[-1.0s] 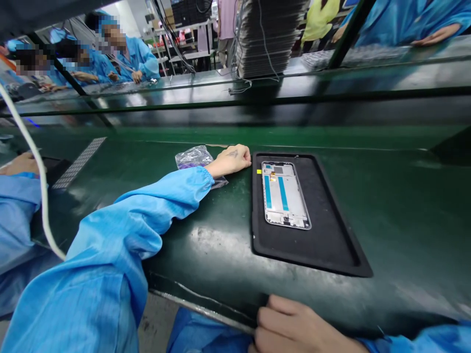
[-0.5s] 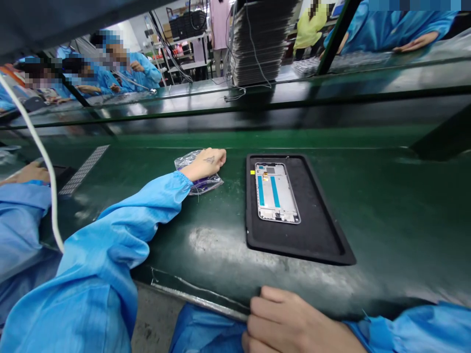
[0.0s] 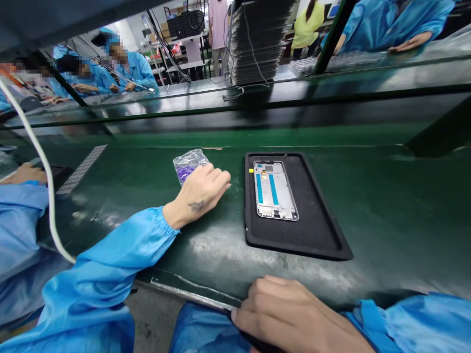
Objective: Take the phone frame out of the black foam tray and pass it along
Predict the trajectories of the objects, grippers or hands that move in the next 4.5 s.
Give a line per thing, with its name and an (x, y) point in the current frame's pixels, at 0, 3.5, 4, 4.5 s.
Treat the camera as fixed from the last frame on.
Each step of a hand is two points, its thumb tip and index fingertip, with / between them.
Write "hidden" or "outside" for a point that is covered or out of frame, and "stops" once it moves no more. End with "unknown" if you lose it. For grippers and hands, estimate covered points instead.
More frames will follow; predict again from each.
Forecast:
black foam tray: (289, 201) (274, 217) (272, 218) (262, 210)
silver phone frame with blue strips: (274, 189) (250, 189) stops
left hand: (229, 182)/(223, 185) (210, 216)/(209, 219) (211, 220)/(210, 221) (224, 216)/(217, 217)

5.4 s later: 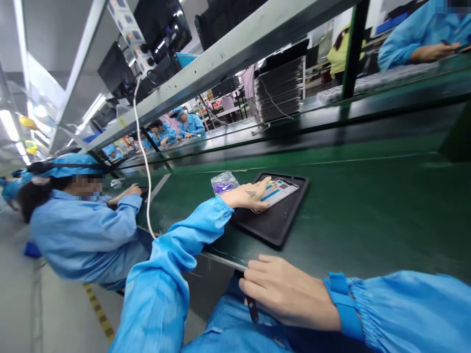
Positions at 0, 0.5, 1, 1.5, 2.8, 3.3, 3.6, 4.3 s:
silver phone frame with blue strips: (274, 192) (274, 192) (267, 199) (254, 205) (270, 157) (272, 157) (271, 158) (267, 173)
left hand: (270, 206)/(271, 180) (284, 201)/(273, 175) (269, 210)/(276, 180) (243, 215)/(267, 196) (250, 164)/(299, 151) (248, 159)/(301, 150) (245, 159)/(302, 154) (251, 185)/(285, 165)

